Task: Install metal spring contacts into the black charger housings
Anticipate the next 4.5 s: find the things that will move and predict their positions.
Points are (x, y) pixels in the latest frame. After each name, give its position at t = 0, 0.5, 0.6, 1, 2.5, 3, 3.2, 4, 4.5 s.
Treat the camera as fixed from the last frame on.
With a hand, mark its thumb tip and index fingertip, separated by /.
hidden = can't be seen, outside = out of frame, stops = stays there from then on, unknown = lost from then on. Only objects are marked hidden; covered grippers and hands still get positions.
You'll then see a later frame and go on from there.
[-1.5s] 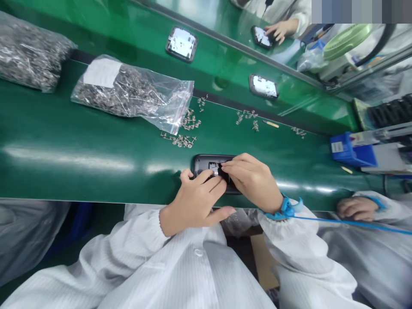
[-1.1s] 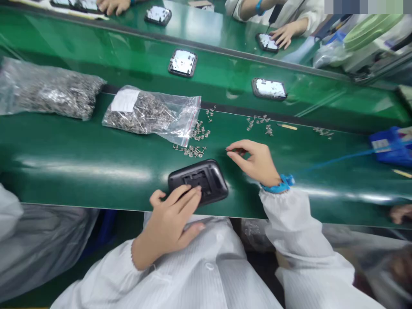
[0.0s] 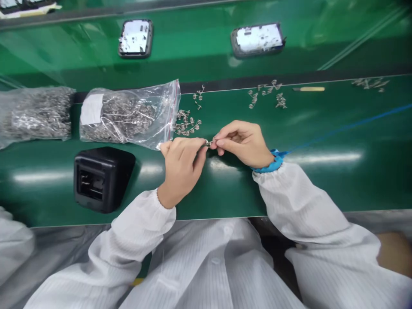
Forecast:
metal spring contact: (210, 143) (209, 143) (209, 143) (207, 145) (204, 152) (206, 151) (204, 149) (210, 144) (230, 125)
left hand: (204, 147)/(204, 144) (206, 148)/(206, 151) (205, 148)/(208, 151) (203, 149)/(207, 154) (200, 152)/(201, 157) (200, 149)/(205, 153) (202, 148)/(206, 144) (207, 153)/(205, 144) (203, 149)/(204, 140)
right hand: (215, 144)/(216, 141) (214, 146)/(211, 148) (214, 147)/(208, 150) (213, 148)/(211, 150) (201, 158)/(201, 150) (201, 155)/(205, 154) (205, 150)/(207, 151) (214, 138)/(213, 140) (229, 129)/(233, 126)

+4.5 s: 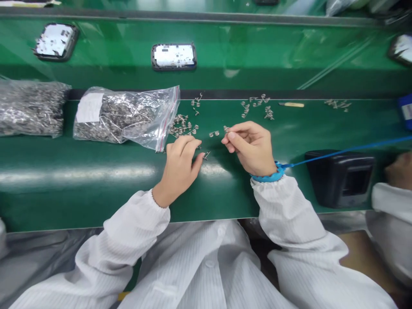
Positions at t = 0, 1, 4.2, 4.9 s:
black charger housing: (341, 179) (307, 172) (190, 196) (96, 176)
metal spring contact: (226, 130) (301, 174) hidden hidden
left hand: (200, 152)/(201, 143) (232, 188)/(237, 182) (189, 226)/(184, 215) (89, 200)/(90, 187)
right hand: (226, 134)/(228, 132) (309, 176)/(304, 177) (354, 159)/(332, 180) unknown

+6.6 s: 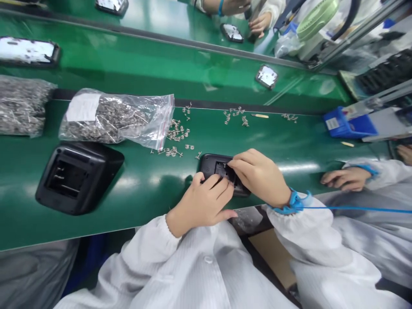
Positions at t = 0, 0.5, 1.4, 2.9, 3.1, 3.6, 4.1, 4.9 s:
black charger housing: (222, 174) (221, 172) (177, 193) (76, 180) stops
metal spring contact: hidden hidden (193, 154) (215, 124) (211, 124) hidden hidden hidden
left hand: (239, 215)/(231, 186) (249, 215)/(237, 186) (184, 235)/(179, 201) (210, 128)/(213, 124) (207, 125)/(211, 124) (208, 131)/(209, 133) (208, 134)/(207, 137) (204, 135)/(204, 139)
right hand: (233, 165)/(227, 166) (234, 166)/(227, 167) (199, 154)/(195, 157) (214, 125)/(212, 124) (210, 126)/(210, 126) (208, 129)/(206, 130) (209, 133)/(206, 133) (210, 132)/(207, 133)

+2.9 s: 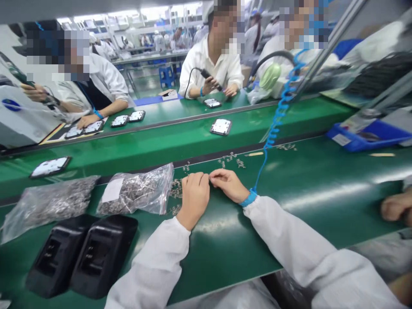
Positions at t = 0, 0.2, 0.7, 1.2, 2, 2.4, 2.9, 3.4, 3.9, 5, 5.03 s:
left hand: (205, 182)/(208, 179) (203, 180)/(206, 179) (205, 186)/(207, 186) (207, 188)/(206, 191) (204, 189)/(205, 192) (204, 188)/(205, 190) (202, 187)/(203, 190) (200, 183)/(203, 186) (205, 185)/(206, 188) (202, 183)/(204, 183) (203, 183)/(204, 183)
right hand: (208, 179)/(208, 177) (206, 181)/(207, 179) (206, 183)/(205, 183) (208, 186)/(206, 185) (208, 185)/(207, 185) (207, 184)/(207, 186) (206, 183)/(208, 186) (205, 187)/(209, 187) (207, 183)/(210, 183) (206, 183)/(206, 182) (206, 183)/(206, 182)

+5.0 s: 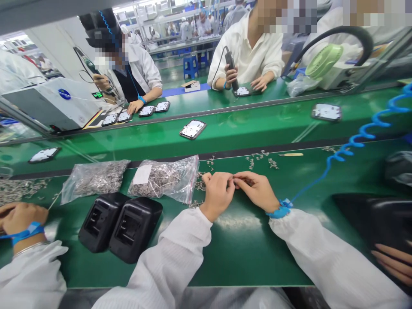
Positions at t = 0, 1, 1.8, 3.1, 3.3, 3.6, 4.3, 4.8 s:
black charger housing: (377, 232) hidden (265, 213) (211, 261) (189, 257) (173, 245) (167, 235) (167, 235)
metal spring contact: hidden hidden hidden hidden hidden (218, 188) (241, 179) (268, 181)
left hand: (230, 179)/(232, 179) (279, 239)/(286, 230) (282, 240)/(268, 229) outside/(213, 283) outside/(188, 272) (174, 289)/(173, 251) (256, 254)/(254, 237) (265, 249)/(260, 228)

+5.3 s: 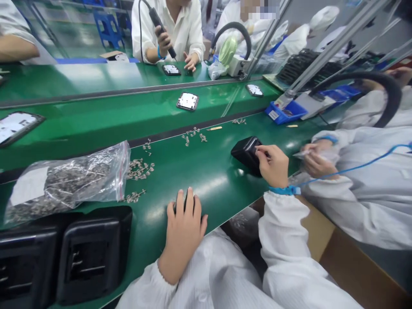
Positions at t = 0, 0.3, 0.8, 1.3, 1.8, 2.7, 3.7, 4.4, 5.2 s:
black charger housing: (249, 155) (203, 191) (181, 211) (181, 210) (181, 205) (184, 203) (157, 236) stops
metal spring contact: (256, 149) (206, 176) (189, 198) hidden hidden hidden hidden hidden hidden
metal spring contact: hidden hidden hidden hidden hidden hidden (148, 191) (176, 156) (172, 152)
left hand: (203, 213)/(197, 197) (215, 226)/(207, 205) (220, 238)/(207, 211) (218, 234)/(205, 212) (218, 233)/(206, 212) (212, 226)/(204, 213) (175, 264)/(165, 245) (172, 167)/(172, 152) (174, 153)/(169, 149)
right hand: (258, 151)/(253, 151) (213, 176)/(206, 177) (195, 195)/(191, 198) (192, 198)/(190, 198) (196, 200)/(191, 201) (198, 203)/(191, 206) (151, 188)/(152, 191) (179, 147)/(178, 150) (174, 158)/(173, 150)

